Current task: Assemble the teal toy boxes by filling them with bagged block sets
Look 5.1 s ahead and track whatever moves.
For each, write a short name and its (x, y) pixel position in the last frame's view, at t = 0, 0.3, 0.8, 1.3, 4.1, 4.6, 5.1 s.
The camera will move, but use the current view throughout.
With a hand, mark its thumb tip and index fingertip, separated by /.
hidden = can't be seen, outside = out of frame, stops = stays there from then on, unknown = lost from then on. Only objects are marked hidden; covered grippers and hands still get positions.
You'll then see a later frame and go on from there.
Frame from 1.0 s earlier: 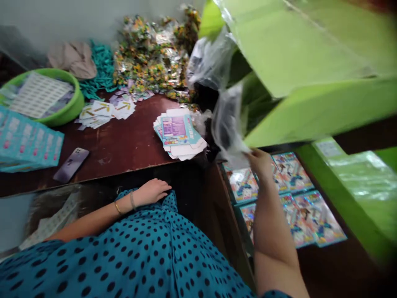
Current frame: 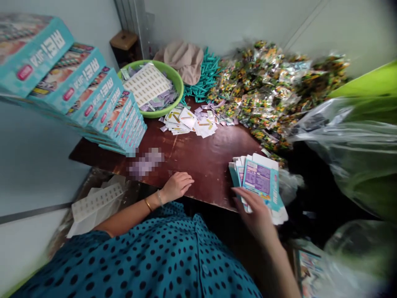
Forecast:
teal printed toy box: (261, 180) (261, 180) (259, 178) (272, 187) (279, 243) (244, 223) (221, 211)
left hand: (190, 185)/(195, 184) (174, 183)/(179, 181) (193, 204)/(197, 203) (209, 213)/(211, 211) unknown

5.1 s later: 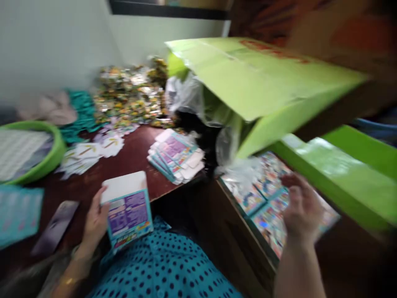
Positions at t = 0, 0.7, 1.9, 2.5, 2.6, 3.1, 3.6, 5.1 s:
teal printed toy box: (128, 212) (97, 233) (114, 227) (115, 187) (118, 184) (105, 194) (77, 182) (93, 193)
left hand: (110, 199)/(105, 190) (92, 219)/(93, 203) (103, 214)/(110, 210) (104, 205)/(102, 193) (120, 204)/(117, 192) (145, 203)/(133, 186) (101, 200)/(111, 193) (120, 214)/(120, 201)
right hand: (279, 186)/(279, 176) (118, 200)/(118, 206) (122, 210)/(117, 208) (121, 193)/(120, 181) (134, 181)/(137, 168) (128, 175)/(128, 170) (126, 143)/(129, 138) (127, 158)/(127, 156)

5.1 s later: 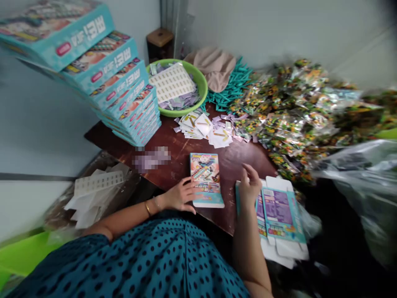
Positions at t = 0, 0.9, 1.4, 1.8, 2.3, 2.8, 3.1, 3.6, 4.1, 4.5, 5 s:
teal printed toy box: (206, 179) (216, 179) stops
purple smartphone: (153, 158) (178, 185) (203, 205) (195, 201) (196, 200) (194, 198) (201, 202) (202, 205) (202, 206) (186, 189) (190, 201)
left hand: (196, 206)/(202, 194) (166, 185)/(188, 194) (191, 199)/(214, 214) (188, 198)/(208, 213) (186, 192)/(208, 213) (186, 191)/(205, 208) (189, 195)/(210, 207) (188, 196)/(205, 199) (188, 201)/(204, 201) (175, 190)/(193, 195) (179, 197)/(198, 215)
right hand: (244, 170)/(241, 165) (213, 204)/(194, 194) (223, 207)/(210, 226) unknown

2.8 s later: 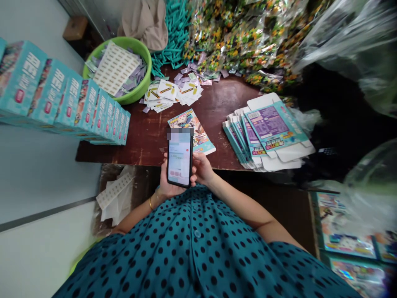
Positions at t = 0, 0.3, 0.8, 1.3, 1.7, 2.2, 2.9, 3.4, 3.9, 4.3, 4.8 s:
teal printed toy box: (195, 132) (195, 132) (195, 132) (195, 132) (195, 132) (195, 132) (189, 138) (190, 136) (163, 153) (184, 143) (207, 143)
purple smartphone: (180, 157) (187, 157) (187, 158) (187, 159) (171, 154) (179, 162) (79, 166) (86, 154) stops
left hand: (167, 155)/(190, 159) (170, 156)/(195, 156) (171, 157)/(191, 153) (171, 161)/(189, 155) (158, 159)/(179, 156) (165, 163)/(189, 168) (91, 164)/(81, 168) (125, 162)/(120, 153) (159, 163)/(151, 147) (183, 159)/(186, 154) (27, 151)/(49, 140)
right hand: (191, 152)/(188, 167) (198, 152)/(198, 168) (198, 154)/(199, 170) (198, 154)/(197, 170) (179, 170)/(177, 146) (192, 148)/(189, 135) (189, 159)/(184, 154) (203, 155)/(197, 149) (177, 144)/(166, 143) (205, 133)/(202, 126) (167, 119)/(162, 108)

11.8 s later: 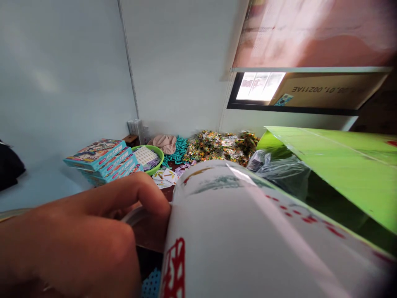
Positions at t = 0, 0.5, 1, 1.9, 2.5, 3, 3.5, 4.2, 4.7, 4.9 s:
teal printed toy box: hidden hidden (180, 215) (179, 217) (179, 218) (189, 218) (165, 211) (163, 209) (157, 203) (154, 208)
white printed mug: hidden hidden (187, 255) (84, 220) hidden hidden hidden hidden hidden hidden
white mug lid with red knob: hidden hidden (205, 262) (84, 213) hidden hidden hidden hidden hidden hidden

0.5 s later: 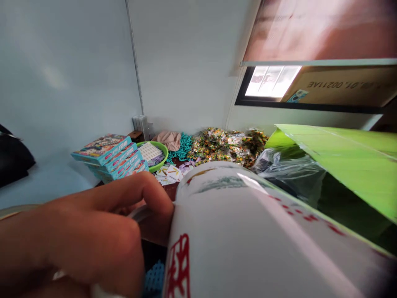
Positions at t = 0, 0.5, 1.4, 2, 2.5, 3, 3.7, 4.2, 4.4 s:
teal printed toy box: hidden (184, 212) (182, 213) (182, 214) (192, 214) (168, 206) (167, 205) (160, 199) (158, 203)
white printed mug: hidden (190, 252) (90, 212) hidden hidden hidden hidden hidden hidden
white mug lid with red knob: hidden (209, 260) (90, 206) hidden hidden hidden hidden hidden hidden

